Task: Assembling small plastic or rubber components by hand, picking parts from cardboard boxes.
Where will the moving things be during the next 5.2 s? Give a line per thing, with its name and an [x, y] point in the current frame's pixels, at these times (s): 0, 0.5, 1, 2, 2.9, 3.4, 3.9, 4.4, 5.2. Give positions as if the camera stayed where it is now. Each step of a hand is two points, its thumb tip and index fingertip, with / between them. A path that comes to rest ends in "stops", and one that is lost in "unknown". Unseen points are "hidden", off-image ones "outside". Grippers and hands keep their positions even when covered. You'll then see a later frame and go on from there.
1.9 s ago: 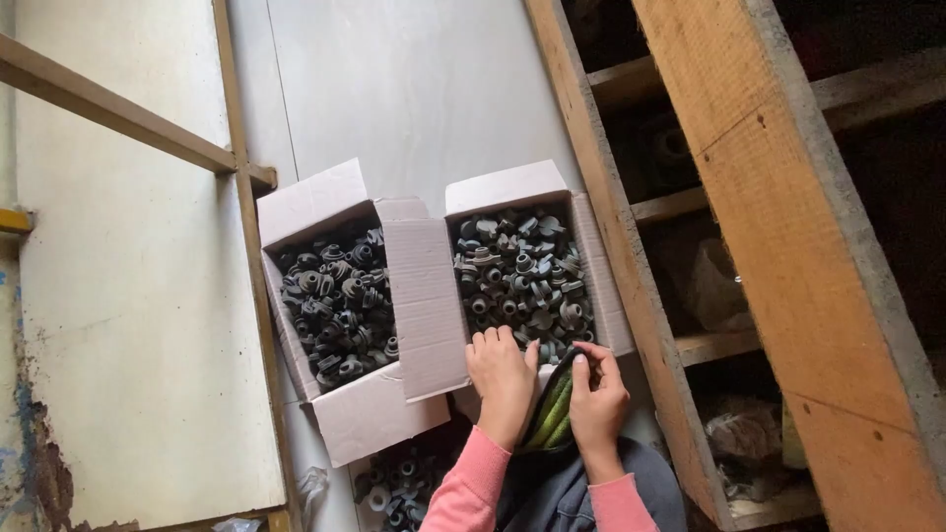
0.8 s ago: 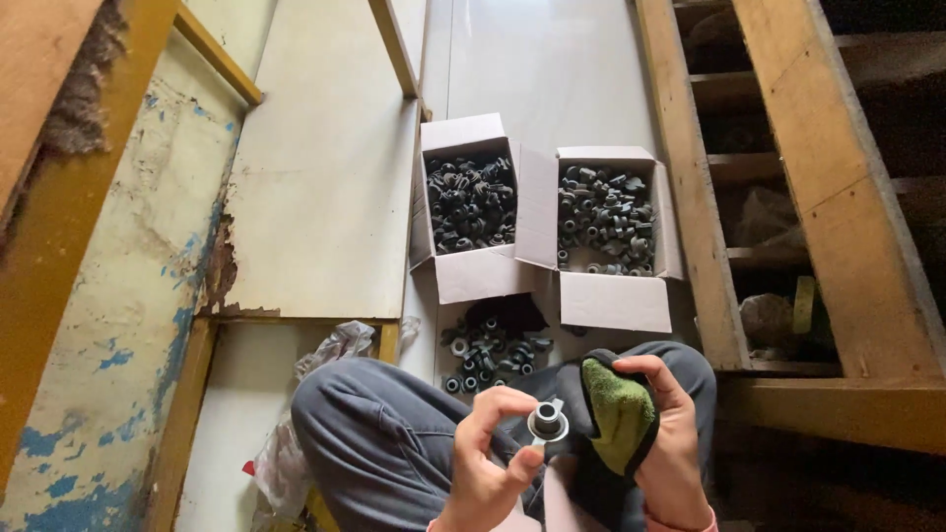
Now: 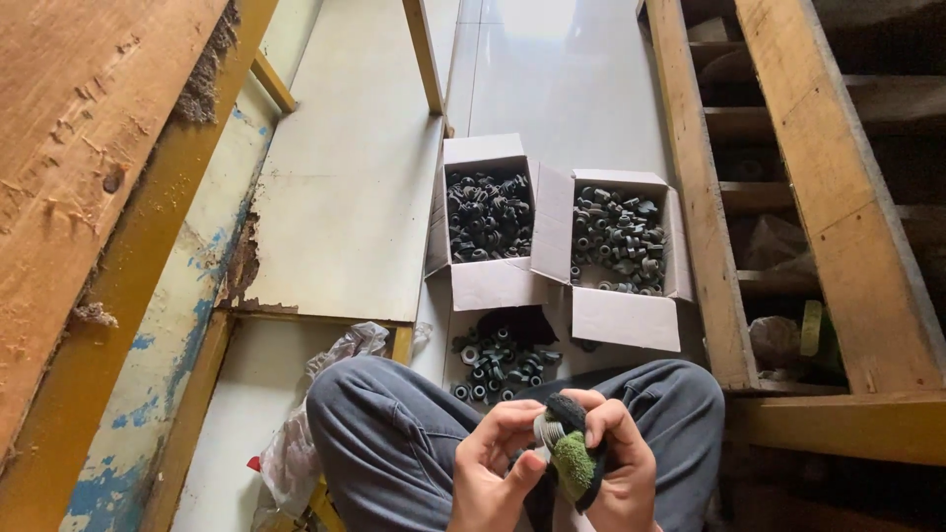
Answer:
green and dark grey cloth: [572, 458] [562, 456] [567, 439] [555, 441] [557, 431] [536, 435] [538, 434] [549, 426] [550, 432]
small grey plastic fitting: [547, 436] [545, 422] [546, 421] [536, 424] [527, 421] [518, 414] [518, 417] [525, 436] [522, 412]
left hand: [533, 461]/[544, 420] [545, 431]/[547, 422] [547, 445]/[537, 410] [543, 443]/[534, 400] [509, 431]/[526, 402] [510, 408]/[519, 407] [514, 412]/[519, 418] [511, 401]/[521, 409] [516, 422]/[506, 415]
right hand: [553, 456]/[593, 447] [557, 449]/[594, 444] [557, 428]/[581, 422] [547, 439]/[575, 434] [582, 443]/[571, 413] [565, 436]/[551, 419] [562, 435]/[555, 425] [553, 421]/[541, 405] [547, 428]/[568, 417]

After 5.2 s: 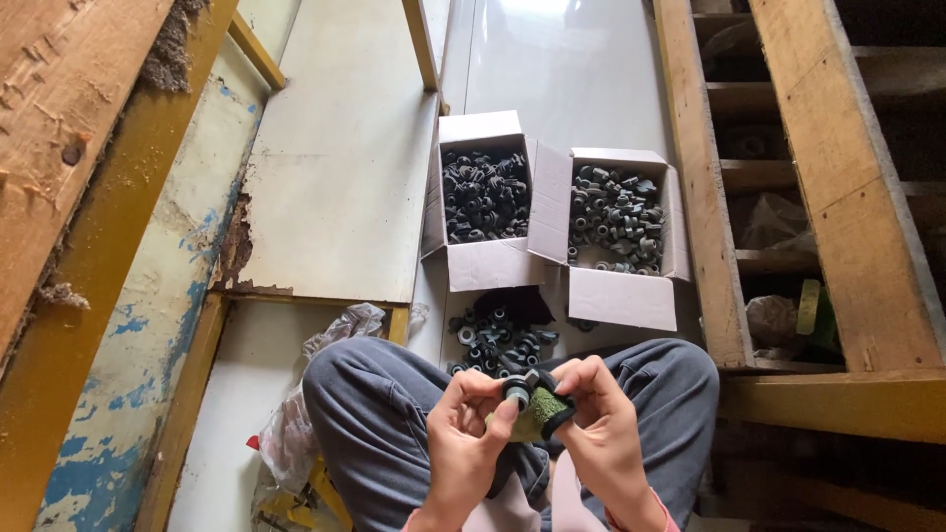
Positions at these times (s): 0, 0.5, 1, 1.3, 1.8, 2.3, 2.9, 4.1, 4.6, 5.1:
green and dark grey cloth: [545, 412] [533, 410] [556, 397] [550, 414] [553, 415] [575, 394] [543, 407] [544, 412] [547, 396] [575, 407]
small grey plastic fitting: [517, 393] [513, 383] [518, 415] [531, 425] [537, 425] [531, 421] [525, 397] [531, 414] [534, 408] [534, 407]
left hand: [511, 403]/[501, 396] [502, 387]/[497, 387] [517, 426]/[506, 406] [532, 435]/[520, 406] [533, 436]/[528, 412] [519, 438]/[517, 408] [521, 416]/[518, 369] [493, 419]/[508, 374] [539, 425]/[526, 400] [546, 422]/[522, 409]
right hand: [542, 408]/[563, 397] [524, 414]/[550, 410] [573, 408]/[587, 395] [559, 417]/[574, 411] [554, 421]/[576, 411] [604, 390]/[614, 374] [538, 400]/[528, 389] [548, 415]/[555, 392] [564, 419]/[563, 395] [571, 403]/[560, 378]

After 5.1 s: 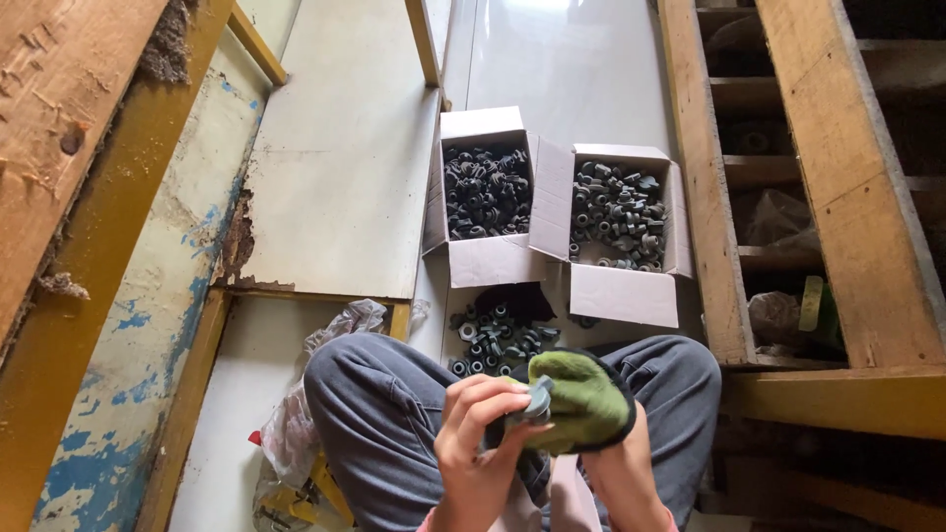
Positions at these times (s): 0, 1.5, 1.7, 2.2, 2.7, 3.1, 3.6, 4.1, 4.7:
green and dark grey cloth: [576, 402] [575, 381] [563, 386] [576, 417] [554, 409] [562, 410] [562, 390] [581, 402] [557, 418]
small grey plastic fitting: [535, 400] [546, 398] [540, 399] [549, 416] [550, 400] [569, 436] [556, 407] [532, 405] [533, 408]
left hand: [547, 416]/[524, 403] [538, 407]/[540, 392] [533, 399]/[533, 388] [539, 416]/[541, 404] [555, 423]/[548, 385] [559, 432]/[560, 419] [568, 424]/[562, 409] [512, 421]/[522, 387] [517, 413]/[517, 400]
right hand: [572, 398]/[561, 373] [581, 386]/[567, 371] [555, 398]/[550, 369] [542, 426]/[571, 424] [557, 419]/[572, 423] [576, 397]/[583, 409] [575, 394]/[585, 404] [593, 399]/[597, 399] [557, 412]/[550, 403]

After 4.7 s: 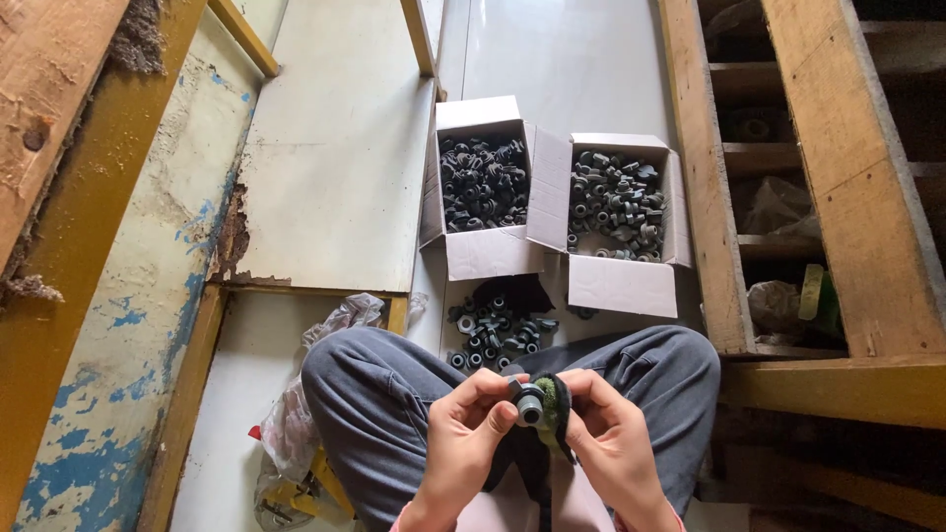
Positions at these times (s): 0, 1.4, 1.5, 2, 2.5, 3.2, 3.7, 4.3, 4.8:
green and dark grey cloth: [553, 412] [548, 411] [545, 411] [550, 406] [554, 394] [546, 401] [535, 416] [542, 414] [530, 422]
small grey plastic fitting: [529, 403] [529, 410] [526, 406] [527, 404] [527, 392] [497, 394] [502, 396] hidden hidden
left hand: [513, 408]/[513, 395] [513, 411]/[523, 389] [509, 408]/[512, 390] [517, 410]/[499, 404] [525, 388]/[531, 376] [475, 377]/[502, 384] [470, 374]/[504, 389] [485, 388]/[512, 407] [495, 377]/[521, 393]
right hand: [552, 406]/[546, 397] [553, 408]/[544, 388] [554, 410]/[544, 385] [571, 409]/[571, 398] [559, 390]/[557, 375] [546, 402]/[547, 390] [521, 403]/[512, 394] [520, 408]/[533, 387] [525, 400]/[526, 389]

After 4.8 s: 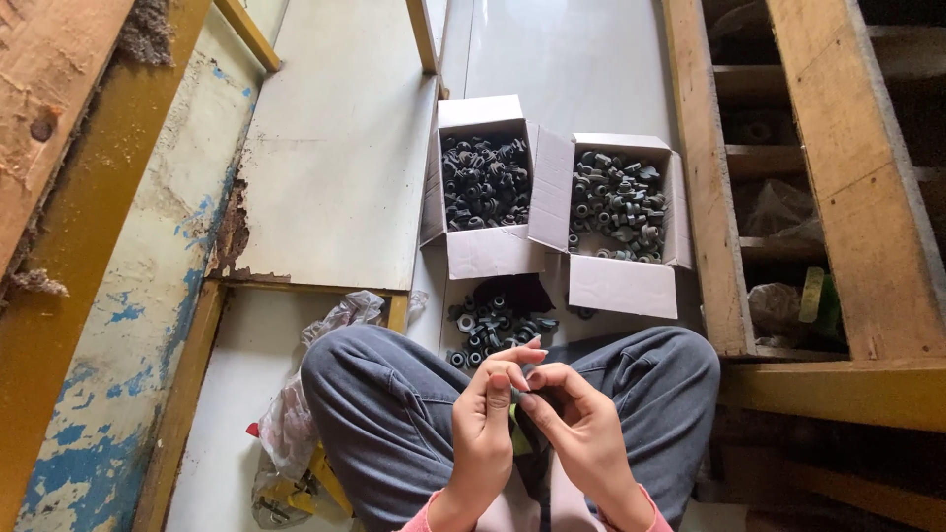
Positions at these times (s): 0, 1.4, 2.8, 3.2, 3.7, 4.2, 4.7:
green and dark grey cloth: [532, 423] [545, 429] [558, 396] [554, 384] [555, 397] [554, 386] [544, 352]
small grey plastic fitting: hidden hidden [533, 388] [538, 396] [514, 372] [512, 385] [510, 389]
left hand: [499, 377]/[525, 393] [503, 384]/[528, 403] [528, 419]/[525, 349] [537, 412]/[533, 380] [506, 386]/[509, 339] [504, 398]/[515, 363] [506, 401]/[508, 364]
right hand: [527, 400]/[528, 389] [537, 418]/[538, 421] [555, 408]/[574, 387] [558, 413]/[578, 395] [579, 399]/[569, 375] [569, 360]/[582, 352] [567, 347]/[559, 341]

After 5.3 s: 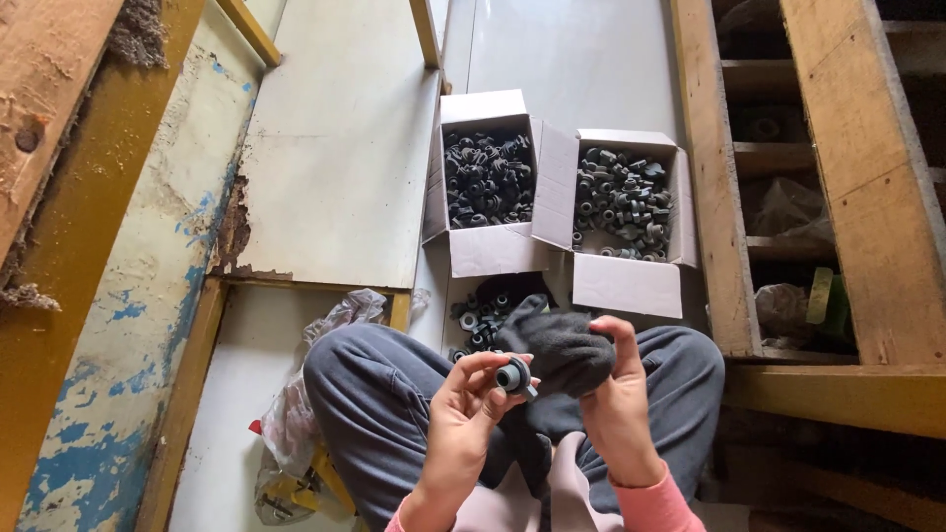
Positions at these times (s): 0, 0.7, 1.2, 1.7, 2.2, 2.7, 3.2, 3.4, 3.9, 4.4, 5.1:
green and dark grey cloth: [559, 356] [536, 375] [552, 379] [543, 373] [545, 367] [553, 380] [560, 377] [548, 386] [548, 392] [542, 387] [550, 377]
small grey plastic fitting: [513, 377] [519, 371] [528, 379] [525, 390] [523, 389] [526, 395] [518, 378] [526, 386] [528, 384] [521, 388] [527, 368]
left hand: [502, 391]/[506, 363] [522, 379]/[518, 359] [519, 382]/[526, 372] [515, 374]/[537, 369] [543, 395]/[527, 346] [548, 419]/[552, 358] [520, 397]/[511, 360] [531, 398]/[526, 344] [522, 398]/[510, 379] [520, 393]/[518, 364] [525, 387]/[519, 361]
right hand: [586, 356]/[597, 331] [539, 374]/[522, 372] [563, 362]/[543, 340] [540, 396]/[528, 357] [532, 394]/[536, 359] [546, 385]/[537, 387] [555, 392]/[565, 394] [537, 388]/[525, 380] [546, 399]/[531, 375] [539, 382]/[524, 376] [535, 395]/[548, 349]

